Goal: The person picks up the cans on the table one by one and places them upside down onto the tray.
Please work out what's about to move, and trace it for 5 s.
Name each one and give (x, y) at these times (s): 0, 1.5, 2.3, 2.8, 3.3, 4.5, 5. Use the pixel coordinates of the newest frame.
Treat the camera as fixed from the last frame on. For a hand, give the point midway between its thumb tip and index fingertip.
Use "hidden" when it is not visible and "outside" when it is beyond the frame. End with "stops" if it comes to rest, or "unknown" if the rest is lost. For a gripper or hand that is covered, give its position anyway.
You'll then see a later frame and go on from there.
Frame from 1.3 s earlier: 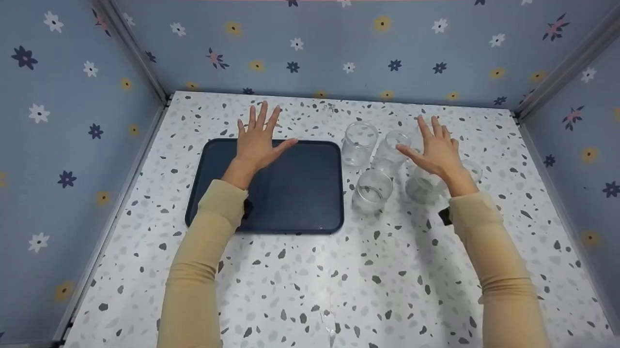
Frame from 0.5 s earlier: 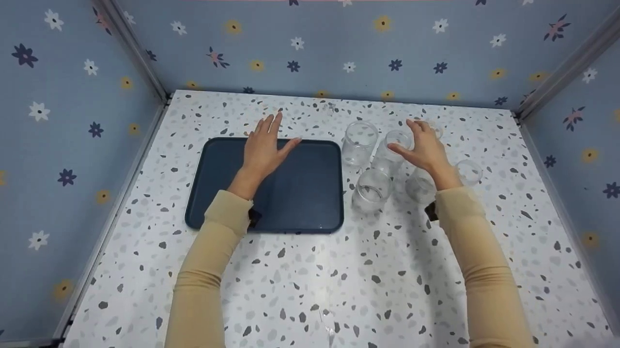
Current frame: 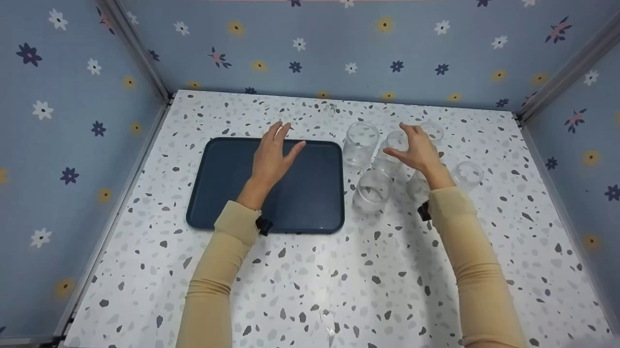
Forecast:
tall slim clear plastic jar: (391, 154) (397, 145) (361, 159) (343, 167) (337, 167) (299, 158) (278, 153)
left hand: (290, 129) (301, 141) (308, 146) (309, 153) (306, 155) (272, 145) (257, 136)
right hand: (385, 133) (401, 133) (379, 151) (363, 158) (358, 158) (355, 171) (356, 179)

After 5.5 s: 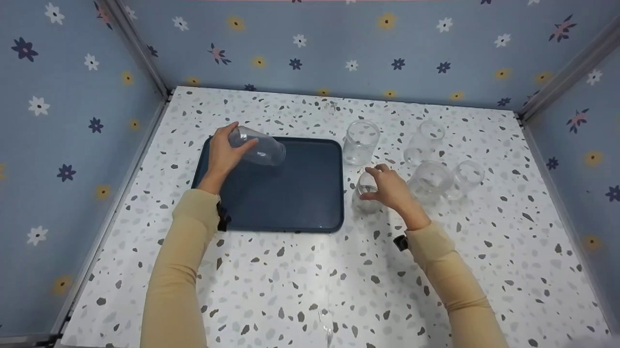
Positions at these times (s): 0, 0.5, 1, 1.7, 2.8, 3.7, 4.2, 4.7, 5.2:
tall slim clear plastic jar: (258, 147) (238, 145) (224, 142) (219, 141) stops
short wide clear plastic jar: (371, 191) (371, 191) (371, 191) (371, 191) (371, 191) (361, 180) (349, 170) (340, 164) (336, 165)
left hand: (241, 127) (224, 124) (215, 120) (215, 119) (230, 109) (272, 124) (289, 135) (305, 143) (313, 148)
right hand: (356, 179) (356, 179) (356, 180) (356, 179) (355, 178) (355, 165) (353, 157) (352, 155) (348, 154)

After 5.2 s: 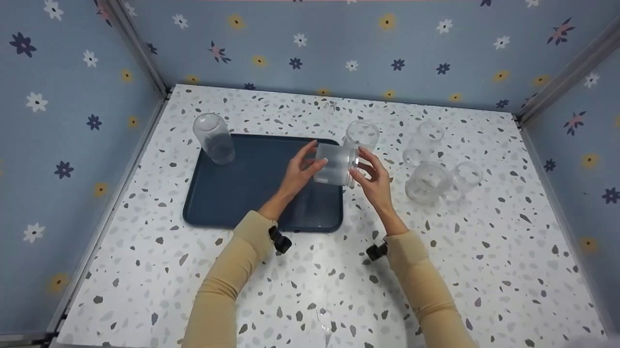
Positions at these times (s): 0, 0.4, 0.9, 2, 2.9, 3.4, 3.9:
short wide clear plastic jar: (336, 164) (334, 165) (331, 164) (312, 169) (292, 165) (279, 158) (271, 152)
left hand: (313, 147) (314, 150) (310, 149) (293, 155) (283, 150) (279, 144) (273, 139)
right hand: (348, 154) (347, 154) (351, 150) (357, 134) (348, 124) stops

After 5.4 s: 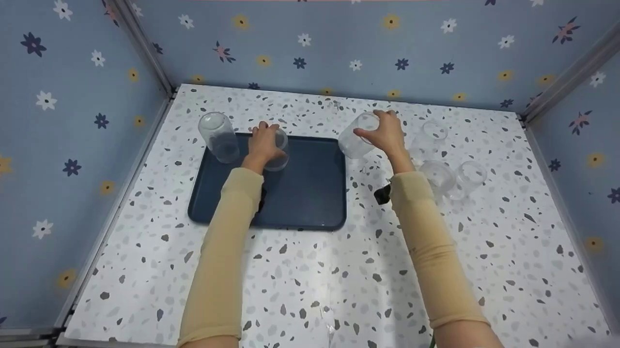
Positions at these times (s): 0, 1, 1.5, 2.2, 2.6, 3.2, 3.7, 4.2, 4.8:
large wide clear plastic jar: (359, 135) (353, 141) (349, 149) (345, 160) (342, 168) (340, 174) (327, 172) (323, 164) (325, 161)
left hand: (277, 135) (286, 122) (295, 131) (314, 146) (316, 153) (316, 159) (310, 156) (311, 149) (318, 147)
right hand: (357, 117) (359, 128) (361, 138) (360, 149) (358, 155) (360, 158) (379, 167) (406, 165) (417, 171)

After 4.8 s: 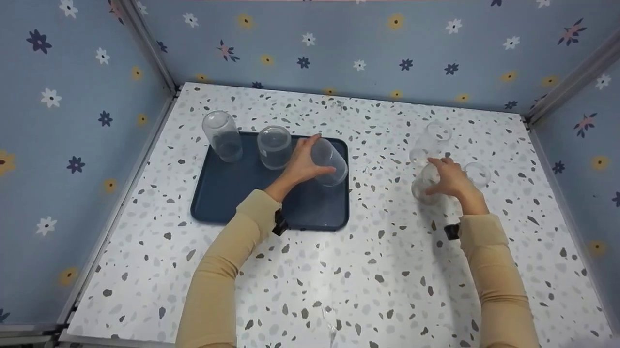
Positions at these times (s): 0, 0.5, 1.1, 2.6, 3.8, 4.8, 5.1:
short wide clear plastic jar: (433, 184) (433, 184) (433, 184) (433, 184) (433, 185) (385, 179) (372, 179)
left hand: (321, 147) (324, 140) (325, 137) (331, 137) (328, 123) (328, 144) (330, 151)
right hand: (420, 172) (421, 171) (421, 171) (421, 170) (420, 174) (384, 173) (375, 175)

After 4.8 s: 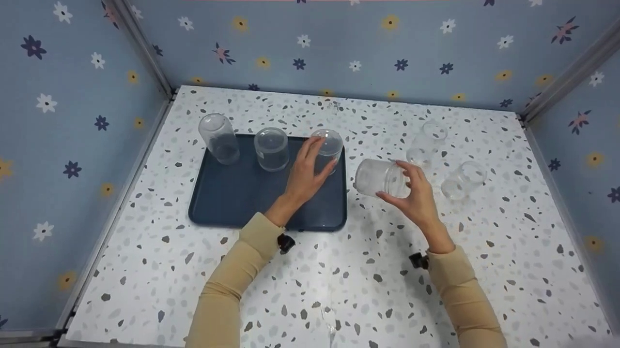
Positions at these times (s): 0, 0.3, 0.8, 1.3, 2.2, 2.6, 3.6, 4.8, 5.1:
short wide clear plastic jar: (381, 179) (369, 179) (354, 190) (349, 195) (324, 190) (302, 190) (250, 188) (219, 191) (217, 190)
left hand: (325, 145) (327, 152) (325, 169) (328, 175) (308, 175) (291, 176) (241, 174) (211, 175) (211, 174)
right hand: (380, 173) (372, 176) (360, 188) (355, 194) (385, 178) (415, 166) (459, 155) (456, 164) (456, 164)

